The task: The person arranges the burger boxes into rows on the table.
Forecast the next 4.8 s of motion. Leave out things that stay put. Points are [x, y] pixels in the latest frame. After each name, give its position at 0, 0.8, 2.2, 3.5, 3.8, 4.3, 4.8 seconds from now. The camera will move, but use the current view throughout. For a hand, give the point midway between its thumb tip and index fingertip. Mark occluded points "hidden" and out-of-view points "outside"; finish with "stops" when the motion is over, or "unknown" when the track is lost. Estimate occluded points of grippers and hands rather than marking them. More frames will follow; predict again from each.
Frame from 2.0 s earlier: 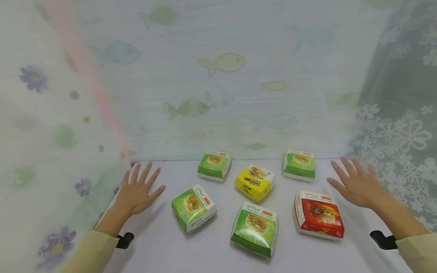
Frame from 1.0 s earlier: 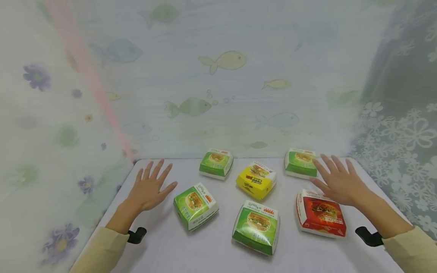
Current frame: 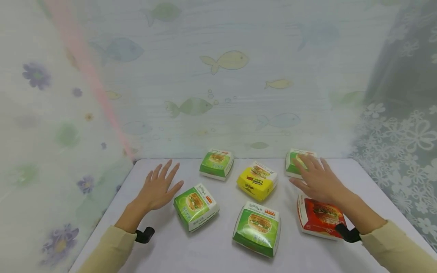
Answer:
left hand: [178, 173] [186, 167] [195, 152] [199, 151] [201, 154] stops
right hand: [289, 171] [273, 166] [244, 152] [228, 147] [227, 148] [225, 152] [225, 157]

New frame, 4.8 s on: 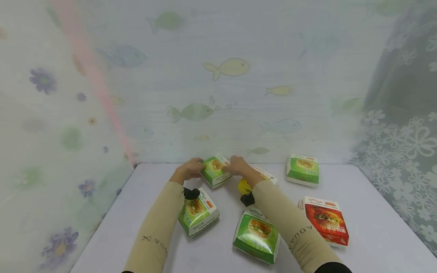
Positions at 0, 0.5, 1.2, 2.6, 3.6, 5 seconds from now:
left hand: [203, 165] [200, 166] [200, 166] [201, 170] [201, 173] [202, 174]
right hand: [226, 165] [227, 160] [225, 169] [225, 167] [226, 170] [220, 175]

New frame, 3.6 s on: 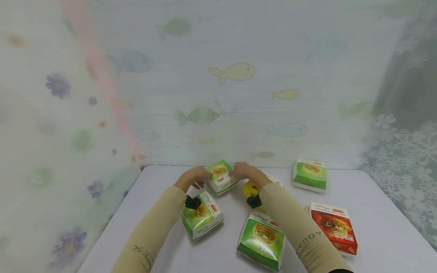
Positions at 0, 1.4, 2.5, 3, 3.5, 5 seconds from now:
green burger box: [221, 177] [218, 177] [205, 174] stops
left hand: [207, 176] [207, 177] [195, 174] [192, 172] [186, 179] [189, 200]
right hand: [231, 173] [225, 179] [213, 177] [216, 175] [221, 180] [211, 216]

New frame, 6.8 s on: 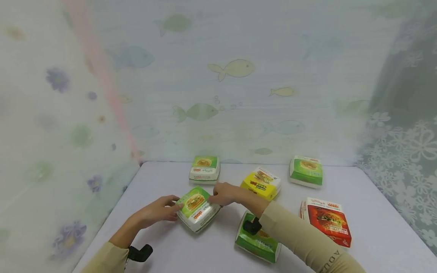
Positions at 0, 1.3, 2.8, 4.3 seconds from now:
left hand: [181, 204] [183, 201] [183, 188] [242, 191]
right hand: [209, 202] [208, 211] [222, 206] [279, 180]

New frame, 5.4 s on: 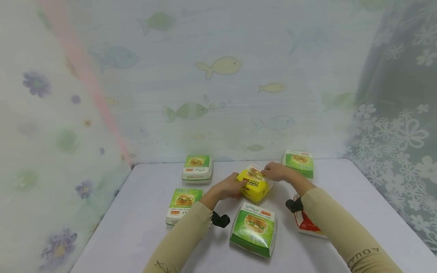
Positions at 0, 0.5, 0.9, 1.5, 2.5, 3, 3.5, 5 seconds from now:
yellow burger box: [255, 184] [252, 182] [254, 186] [251, 189] [252, 190] [252, 189] [250, 190] [244, 173]
left hand: [241, 180] [238, 174] [240, 185] [239, 182] [236, 181] [234, 186] [232, 183] [230, 172]
right hand: [262, 173] [262, 179] [265, 179] [264, 187] [262, 187] [258, 183] [260, 189] [251, 173]

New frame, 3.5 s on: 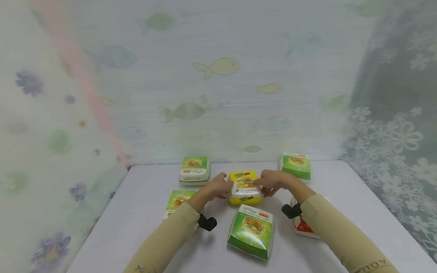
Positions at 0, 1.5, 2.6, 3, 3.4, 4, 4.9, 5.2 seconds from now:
yellow burger box: [245, 188] [240, 171] [243, 175] stops
left hand: [228, 180] [227, 170] [233, 192] [236, 221] [240, 229] [240, 224] stops
right hand: [254, 186] [247, 172] [260, 188] [264, 213] [262, 220] [271, 231] [271, 233] [268, 224]

